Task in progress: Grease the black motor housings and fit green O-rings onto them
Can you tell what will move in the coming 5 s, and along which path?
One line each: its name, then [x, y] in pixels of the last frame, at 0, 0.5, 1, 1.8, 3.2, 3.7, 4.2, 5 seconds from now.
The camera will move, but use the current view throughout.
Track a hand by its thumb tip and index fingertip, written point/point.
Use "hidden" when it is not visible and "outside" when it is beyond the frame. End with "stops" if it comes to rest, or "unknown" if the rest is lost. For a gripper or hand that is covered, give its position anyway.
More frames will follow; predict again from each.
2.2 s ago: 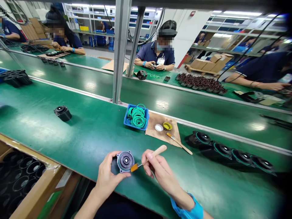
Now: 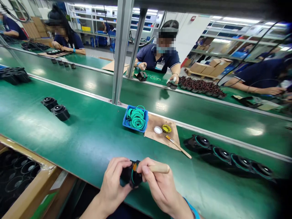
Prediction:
wooden-handled brush with orange bristles: [151, 168] [153, 202] [174, 167] [158, 161] hidden hidden [152, 127] [151, 113]
black motor housing: [130, 173] [132, 169] [127, 166] [129, 167] hidden hidden hidden hidden
black motor housing: [61, 113] [61, 113] [61, 113] [61, 113] [61, 113] [61, 113] [80, 127] [132, 162]
black motor housing: [49, 103] [49, 103] [49, 103] [49, 103] [49, 103] [49, 103] [74, 117] [99, 141]
green O-ring: [135, 174] [135, 169] [128, 166] [129, 166] hidden hidden hidden hidden
left hand: [135, 179]/[131, 167] [134, 176]/[130, 163] [133, 179]/[123, 158] [132, 175]/[123, 160] [129, 182]/[131, 172] [60, 104]/[50, 97] [85, 116]/[83, 121] [134, 175]/[129, 152]
right hand: [143, 166]/[140, 180] [145, 195]/[146, 207] [168, 165]/[158, 163] [150, 162]/[146, 158] unknown

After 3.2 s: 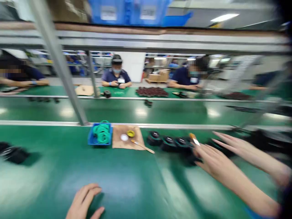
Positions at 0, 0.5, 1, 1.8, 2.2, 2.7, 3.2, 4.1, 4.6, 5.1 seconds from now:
wooden-handled brush with orange bristles: hidden hidden [113, 138] [112, 126] [112, 157] [112, 170] [120, 183] [126, 160] [136, 139] [141, 127]
black motor housing: [16, 155] [16, 155] [42, 163] [102, 180] [105, 181] [107, 183] [109, 183] [104, 181] [106, 182] [106, 183]
black motor housing: [3, 149] [3, 149] [32, 154] [62, 172] stops
green O-ring: hidden hidden hidden hidden [100, 175] [101, 177] [104, 179] [103, 179] [106, 179] [106, 180]
left hand: [100, 205]/[100, 191] [12, 146]/outside [47, 149]/[46, 155] [102, 193]/[94, 170] [104, 190]/[95, 168] [105, 191]/[98, 173] [103, 185]/[101, 179] [99, 188]/[101, 189] [102, 187]/[99, 177] [102, 186]/[99, 177]

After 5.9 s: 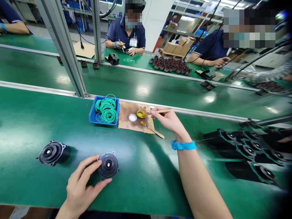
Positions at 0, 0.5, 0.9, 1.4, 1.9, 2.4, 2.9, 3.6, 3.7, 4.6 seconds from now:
wooden-handled brush with orange bristles: [157, 112] [160, 114] [161, 110] [160, 113] [146, 135] [130, 155] [131, 147] [136, 156] [135, 157] [128, 202]
black motor housing: [108, 165] [108, 166] [108, 165] [108, 165] [107, 165] [107, 165] [109, 169] [111, 174] [112, 174] [113, 168]
green O-ring: [108, 165] [108, 166] [108, 165] [108, 165] [108, 165] [108, 165] [109, 168] [113, 175] [114, 175] [116, 167]
left hand: [105, 172]/[101, 163] [105, 171]/[101, 163] [105, 171]/[101, 163] [105, 172]/[101, 163] [107, 173]/[98, 159] [107, 174]/[98, 160] [106, 179]/[98, 164] [110, 182]/[105, 176] [111, 182]/[106, 176] [114, 177]/[106, 163]
right hand: [150, 112]/[150, 115] [156, 113]/[155, 114] [161, 105]/[157, 111] [157, 105]/[156, 112] [147, 127]/[143, 133] [125, 150]/[127, 157] [124, 146]/[126, 161] [125, 156]/[130, 168] [124, 156]/[129, 169] [123, 206]/[125, 209]

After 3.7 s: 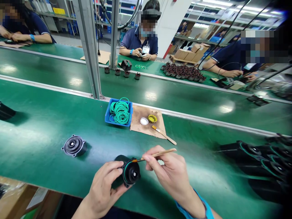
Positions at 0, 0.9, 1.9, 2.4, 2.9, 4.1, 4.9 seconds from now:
wooden-handled brush with orange bristles: [154, 155] [147, 197] [134, 161] [237, 137] [202, 134] [127, 108] [127, 151]
black motor housing: [128, 171] [130, 166] [129, 172] [212, 141] hidden hidden hidden
black motor housing: [74, 146] [74, 146] [74, 146] [74, 146] [103, 163] [109, 166] [109, 168]
green O-ring: [130, 172] [132, 165] [129, 172] [215, 139] hidden hidden hidden
left hand: [126, 179]/[124, 171] [130, 174]/[124, 160] [119, 175]/[112, 144] unknown
right hand: [146, 152]/[147, 167] [143, 199]/[143, 204] [127, 198]/[126, 172] [205, 134]/[224, 138] [186, 129]/[190, 132] [123, 111]/[123, 112] [113, 158]/[121, 157]

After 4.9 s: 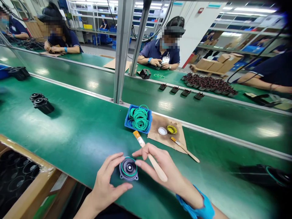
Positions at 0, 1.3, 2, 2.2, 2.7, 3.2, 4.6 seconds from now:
wooden-handled brush with orange bristles: [150, 156] [164, 183] [156, 168] [157, 165] [162, 165] [172, 173] [213, 189]
black motor housing: [128, 169] [129, 170] [129, 169] [128, 169] [132, 177] [137, 183] [127, 172]
green O-ring: [129, 168] [129, 169] [129, 169] [128, 169] [132, 176] [138, 183] [127, 171]
left hand: [131, 183]/[125, 159] [126, 175]/[126, 182] [130, 178]/[122, 156] [129, 178]/[122, 157] [134, 187]/[127, 164] [140, 190]/[134, 172] [131, 187]/[122, 159]
right hand: [136, 161]/[143, 161] [149, 181]/[153, 186] [153, 162]/[148, 176] [153, 161]/[151, 178] [155, 163]/[152, 177] [163, 169]/[161, 188] [199, 182]/[184, 176]

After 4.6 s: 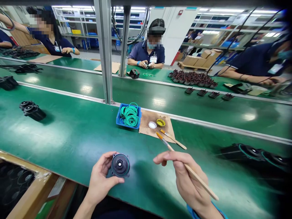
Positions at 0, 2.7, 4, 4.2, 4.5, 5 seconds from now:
wooden-handled brush with orange bristles: [185, 164] hidden [146, 124] [133, 146] [136, 150] [139, 168]
black motor housing: [35, 112] [44, 121] [119, 162] stops
black motor housing: [27, 106] [46, 117] [79, 139] stops
black motor housing: hidden [40, 109] [70, 130] stops
green O-ring: hidden hidden [137, 134] [121, 160] [121, 158] [120, 161]
left hand: [124, 178]/[115, 154] [49, 108]/[44, 106] [123, 173]/[117, 148] [123, 174]/[115, 150] [124, 179]/[117, 153] [121, 173]/[116, 160]

